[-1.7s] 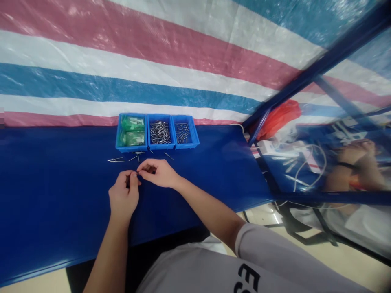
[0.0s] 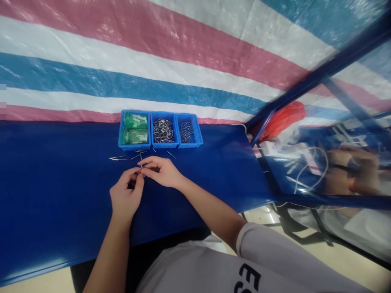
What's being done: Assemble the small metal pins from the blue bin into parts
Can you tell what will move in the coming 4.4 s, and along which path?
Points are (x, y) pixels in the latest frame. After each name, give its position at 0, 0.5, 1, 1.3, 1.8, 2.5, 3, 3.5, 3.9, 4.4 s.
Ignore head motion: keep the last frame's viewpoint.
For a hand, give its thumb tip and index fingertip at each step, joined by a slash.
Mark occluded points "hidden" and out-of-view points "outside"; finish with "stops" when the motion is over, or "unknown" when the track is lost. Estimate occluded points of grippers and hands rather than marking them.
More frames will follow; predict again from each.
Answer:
small metal pin: (141, 167) (139, 171) (139, 171) (146, 160) hidden hidden hidden hidden hidden hidden
small metal pin: (172, 155) (172, 155) (172, 155) (172, 155) (172, 155) (151, 167) (143, 170) (141, 170) stops
left hand: (141, 175)/(138, 170) (136, 174)/(136, 171) (131, 173)/(137, 179) (134, 173)/(138, 178) (135, 173)/(139, 177) (138, 174)/(140, 176) (139, 174)/(136, 170) (136, 173)/(135, 172) (130, 173)/(135, 177) (134, 174)/(135, 175)
right hand: (141, 172)/(138, 166) (137, 175)/(141, 169) (141, 171)/(141, 168) (150, 157)/(151, 156) (170, 144)/(167, 143) (150, 169)/(152, 168) (143, 167)/(147, 165) (139, 169)/(143, 167) stops

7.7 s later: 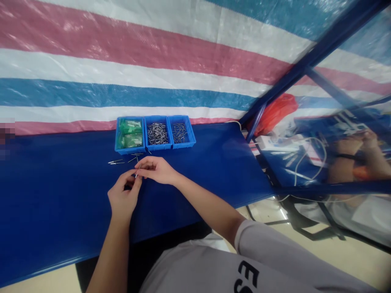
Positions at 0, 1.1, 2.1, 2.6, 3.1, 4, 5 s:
small metal pin: (136, 174) (139, 173) (136, 173) (133, 175) (136, 167) (136, 167) (154, 149)
left hand: (141, 175)/(136, 170) (138, 175)/(135, 174) (133, 175)/(133, 174) (131, 176)/(135, 180) (139, 177)/(133, 172) (128, 175)/(135, 179) (131, 175)/(136, 179)
right hand: (136, 172)/(136, 168) (132, 168)/(142, 175) (132, 171)/(139, 176) (134, 175)/(134, 175) (134, 174)/(132, 165) (140, 163)/(140, 162) (160, 142)/(160, 142)

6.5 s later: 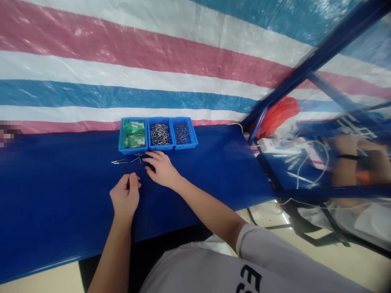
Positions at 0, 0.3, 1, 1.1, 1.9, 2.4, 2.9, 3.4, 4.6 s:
right hand: (146, 168)/(141, 162) (146, 168)/(142, 164) (147, 167)/(143, 164) (147, 167)/(143, 164) (146, 167)/(141, 163) (146, 170)/(138, 169) (151, 167)/(139, 169) (149, 168)/(140, 168) (139, 174)/(135, 170)

